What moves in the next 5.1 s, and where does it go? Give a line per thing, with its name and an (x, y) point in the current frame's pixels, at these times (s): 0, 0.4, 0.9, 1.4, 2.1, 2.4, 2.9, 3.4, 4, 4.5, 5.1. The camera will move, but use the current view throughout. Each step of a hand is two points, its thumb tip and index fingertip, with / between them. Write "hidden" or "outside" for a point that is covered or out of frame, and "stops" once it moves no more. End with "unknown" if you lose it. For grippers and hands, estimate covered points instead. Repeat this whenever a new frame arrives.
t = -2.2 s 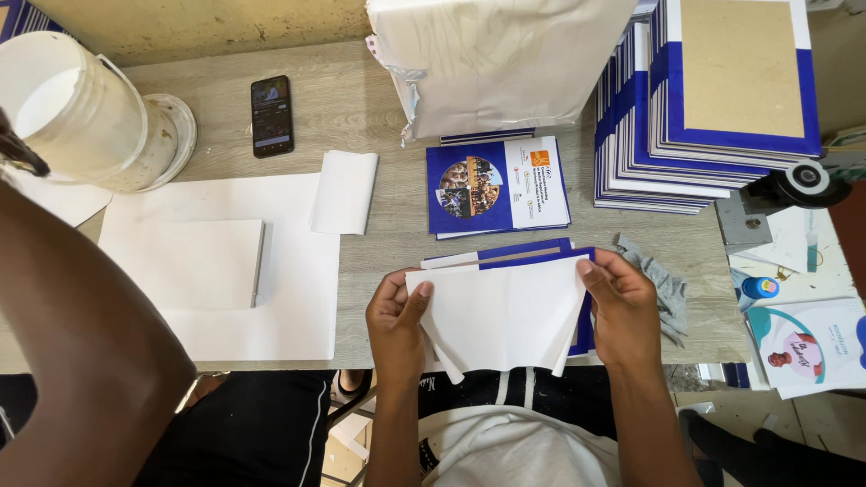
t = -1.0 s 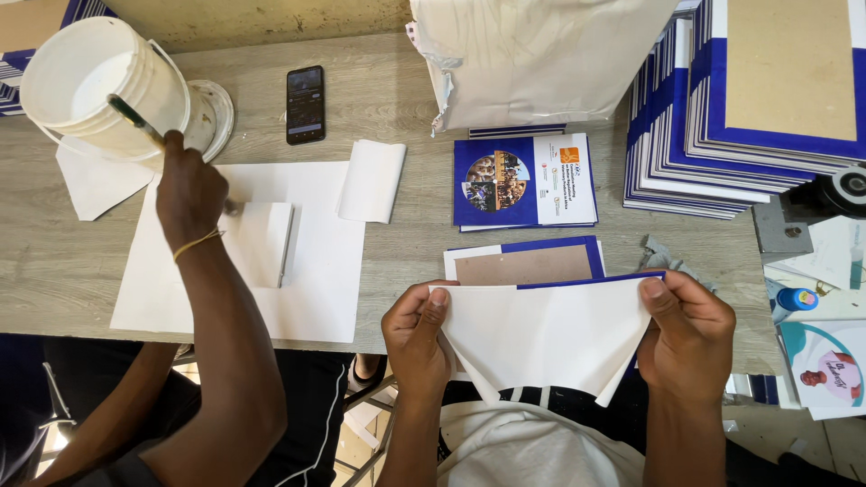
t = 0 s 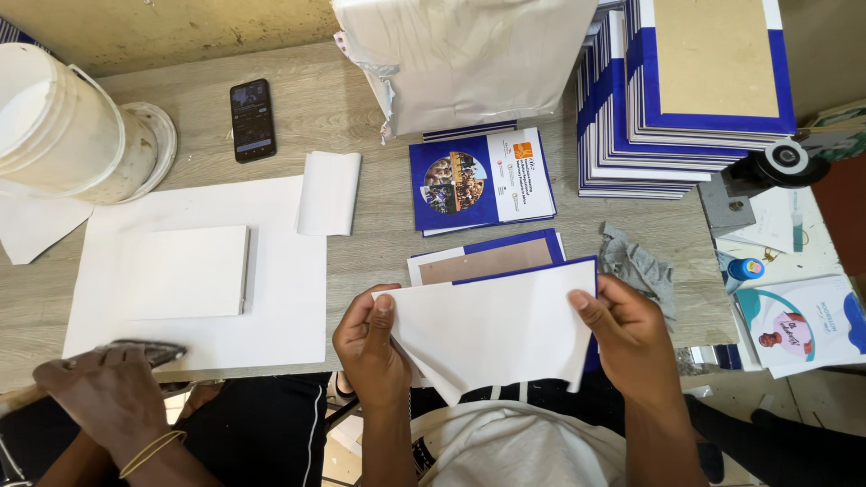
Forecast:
white paper sheet: (490, 330) (480, 285) (507, 273) (500, 289) (497, 272) (503, 274) (476, 294) (495, 283) (497, 284) (497, 284) (503, 223)
blue and white cover board: (492, 325) (482, 284) (508, 272) (501, 289) (498, 272) (504, 274) (477, 294) (497, 283) (498, 284) (498, 284) (504, 222)
grey cloth rag: (636, 268) (636, 268) (636, 268) (615, 259) (361, 290) (325, 279) (379, 256) (544, 328) (483, 298) (597, 274) hidden
left hand: (383, 298)/(395, 295) (398, 288)/(396, 267) (433, 315)/(416, 270) (427, 318)/(414, 288) (542, 348)/(552, 327) (544, 348)/(554, 319) (541, 341)/(543, 300) (556, 344)/(513, 286) (390, 288)/(437, 260) (378, 288)/(372, 253) (440, 198)/(403, 167)
right hand: (578, 295)/(571, 310) (580, 311)/(564, 309) (591, 309)/(590, 282) (635, 292)/(649, 259) (451, 298)/(441, 301) (433, 296)/(411, 300) (441, 246)/(446, 239) (575, 348)/(584, 347) (499, 345)/(490, 319) (608, 270)/(628, 256) (547, 211)/(579, 189)

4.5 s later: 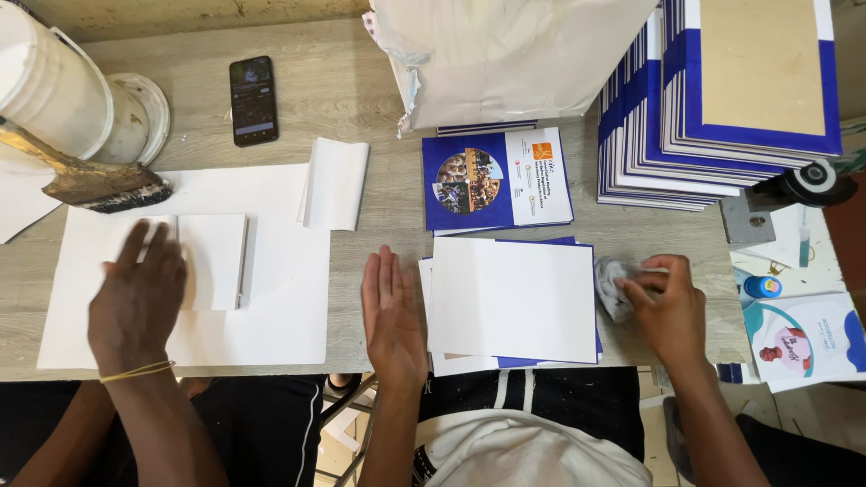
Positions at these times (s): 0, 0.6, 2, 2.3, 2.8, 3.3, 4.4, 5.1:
white paper sheet: (513, 299) (524, 230) (494, 177) stops
blue and white cover board: (514, 299) (525, 230) (496, 177) stops
grey cloth rag: (618, 288) hidden (669, 305) stops
white paper sheet: (334, 184) (334, 184) (484, 391) (503, 322) (500, 308) (508, 384) (544, 397) (533, 405)
blue and white cover board: (507, 358) (507, 358) (507, 358) (507, 358) (540, 310) (541, 370) (575, 423) (632, 417)
left hand: (386, 293)/(379, 253) (458, 200)/(417, 162) (434, 358)/(433, 357) (417, 298)/(419, 300) (431, 280)/(414, 259) (430, 344)/(430, 327) (449, 358)/(457, 347) (431, 355)/(438, 339)
right hand: (622, 280)/(645, 267) (570, 219)/(603, 197) (579, 379)/(580, 375) (593, 277)/(590, 276) (568, 257)/(570, 230) (589, 334)/(590, 341) (645, 334)/(647, 351) (650, 346)/(650, 368)

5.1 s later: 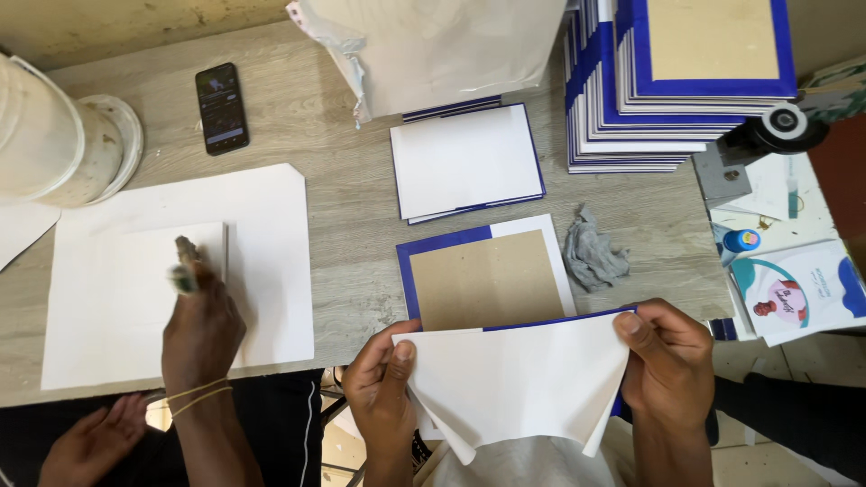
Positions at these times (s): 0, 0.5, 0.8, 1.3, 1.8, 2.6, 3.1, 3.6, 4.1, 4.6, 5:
grey cloth rag: (593, 252) (593, 252) (593, 252) (593, 252) (598, 258) (535, 289) (377, 255) (374, 294) (482, 212) (438, 198) (438, 299)
white paper sheet: (514, 383) (491, 347) (504, 306) (509, 282) (494, 280) (492, 275) (498, 275) (504, 259) (489, 269) (499, 277) (511, 266)
blue and white cover board: (517, 373) (491, 343) (503, 304) (510, 283) (496, 280) (491, 275) (496, 275) (502, 259) (488, 269) (498, 277) (510, 266)
left hand: (406, 343)/(415, 327) (382, 330)/(388, 320) (402, 309)/(409, 292) (423, 337)/(436, 310) (410, 309)/(402, 292) (556, 350)/(519, 279) (524, 335)/(536, 330) (523, 343)/(536, 342) (526, 337)/(538, 329) (516, 336)/(535, 337) (506, 352)/(514, 369)
right hand: (624, 314)/(627, 336) (586, 327)/(585, 329) (602, 324)/(589, 336) (610, 313)/(590, 285) (598, 291)/(593, 260) (560, 291)/(575, 288) (424, 270)/(428, 260) (407, 321)/(414, 313) (500, 218)/(516, 208) (446, 197)/(460, 191) (449, 323)/(444, 313)

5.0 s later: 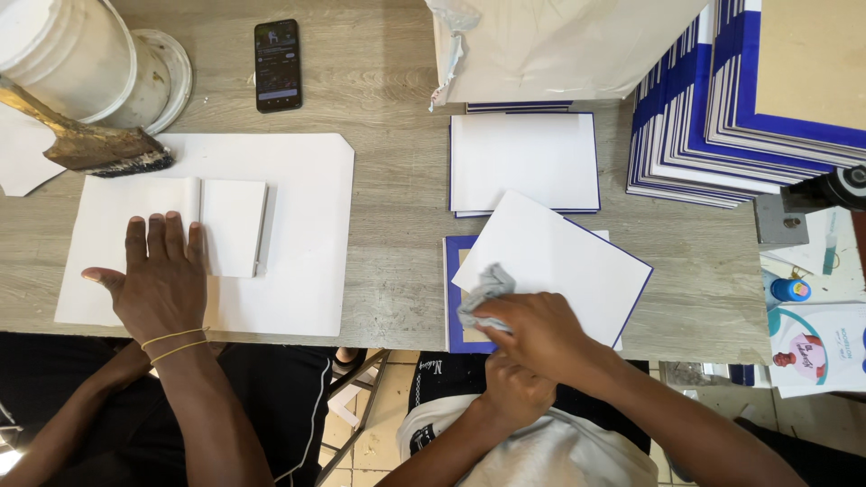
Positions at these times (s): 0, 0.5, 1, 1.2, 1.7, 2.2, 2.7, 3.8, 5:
grey cloth rag: (487, 298) (683, 285) (721, 264) (743, 283) (755, 288) (738, 280) stops
white paper sheet: (558, 275) (558, 279) (551, 272) (537, 288) (488, 180) hidden hidden hidden hidden
blue and white cover board: (559, 275) (562, 280) (560, 272) (550, 289) (503, 177) (533, 172) stops
white paper sheet: (169, 223) (169, 223) (169, 223) (169, 223) (169, 223) (169, 223) (375, 184) (570, 372) (585, 300)
blue and white cover board: (471, 314) (471, 314) (471, 314) (471, 314) (471, 314) (471, 314) (471, 314) (471, 314) (524, 287)
left hand: (539, 360)/(545, 379) (515, 286)/(521, 260) (495, 179)/(470, 208) (456, 204)/(443, 241) (387, 174)/(399, 206) (442, 191)/(445, 185) (336, 165)/(343, 165) (502, 316)/(499, 321) (476, 273)/(439, 248)
right hand: (482, 322)/(478, 311) (687, 265)/(696, 288) (735, 272)/(773, 295) (749, 289)/(790, 311) (755, 286)/(818, 272) (682, 287)/(679, 287) (706, 291)/(707, 288) (549, 362)/(563, 344) (594, 259)/(605, 247)

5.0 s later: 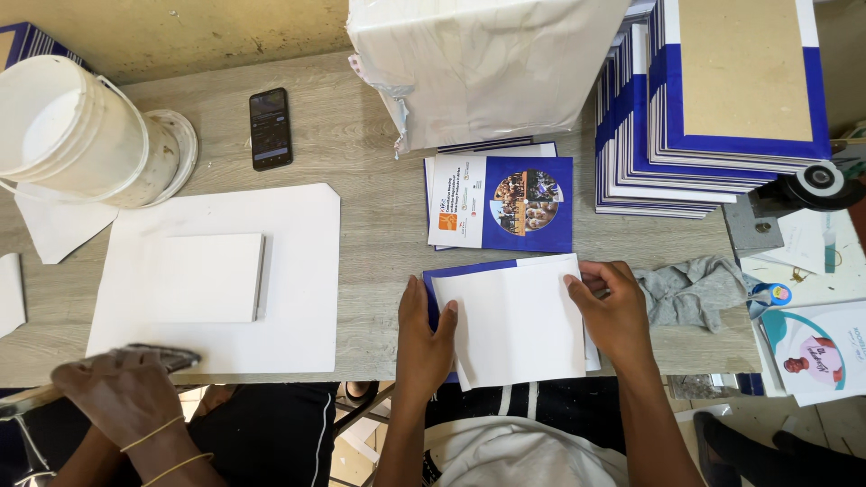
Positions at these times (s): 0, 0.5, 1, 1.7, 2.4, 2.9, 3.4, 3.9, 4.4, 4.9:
white paper sheet: (511, 322) (514, 357) (516, 396) (509, 414) (564, 404) (521, 407) (510, 406) (531, 399) (478, 427) (471, 341)
blue and white cover board: (503, 311) (508, 334) (525, 349) (525, 364) (530, 376) (535, 378) (530, 381) (519, 381) (525, 381) (506, 309)
left hand: (451, 302)/(420, 281) (431, 310)/(425, 286) (438, 323)/(437, 308) (433, 328)/(435, 317) (434, 344)/(435, 329) (440, 343)/(442, 330) (432, 340)/(435, 330) (399, 336)/(422, 323) (410, 343)/(431, 347) (410, 319)/(421, 325)
right hand: (569, 279)/(581, 267) (593, 291)/(593, 286) (618, 296)/(620, 302) (623, 308)/(632, 328) (639, 314)/(640, 346) (641, 310)/(641, 342) (638, 314)/(642, 349) (654, 327)/(623, 342) (627, 306)/(624, 344) (601, 336)/(594, 368)

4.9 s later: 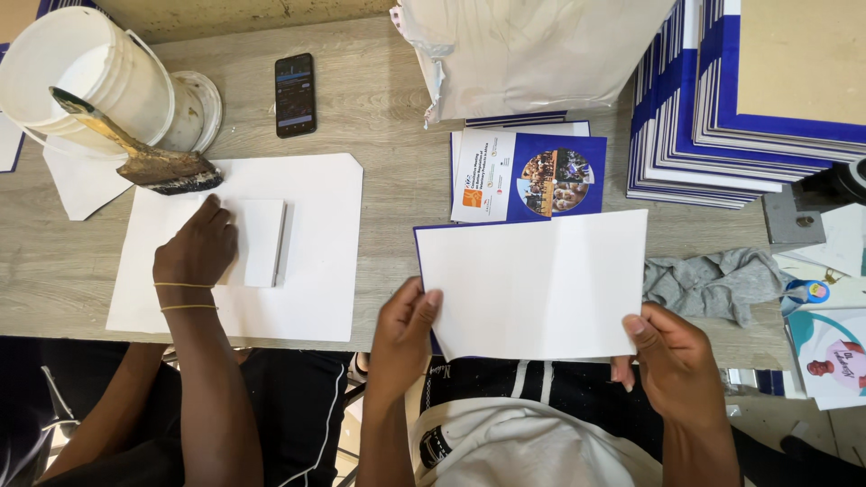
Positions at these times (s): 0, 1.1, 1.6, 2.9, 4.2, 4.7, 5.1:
grey cloth rag: (712, 281) (712, 281) (604, 305) (452, 361) (687, 289) stops
white paper sheet: (532, 287) (536, 296) (528, 289) (537, 288) (540, 259) (518, 186) (517, 179)
blue and white cover board: (530, 285) (535, 296) (526, 289) (535, 288) (539, 259) (518, 186) (517, 179)
small stack of printed blue covers: (528, 129) (528, 129) (528, 129) (528, 129) (528, 129) (528, 129) (523, 159)
left hand: (432, 289)/(442, 296) (451, 326)/(460, 309) (587, 370)/(556, 291) (567, 379)/(578, 348) (474, 245)/(445, 207) (476, 145)/(464, 149) (464, 150)/(465, 126)
right hand: (628, 318)/(617, 350) (677, 311)/(681, 284) (598, 324)/(606, 317) (451, 325)/(461, 333) (587, 264)/(635, 236) (563, 179)/(607, 155) (575, 169)/(593, 152)

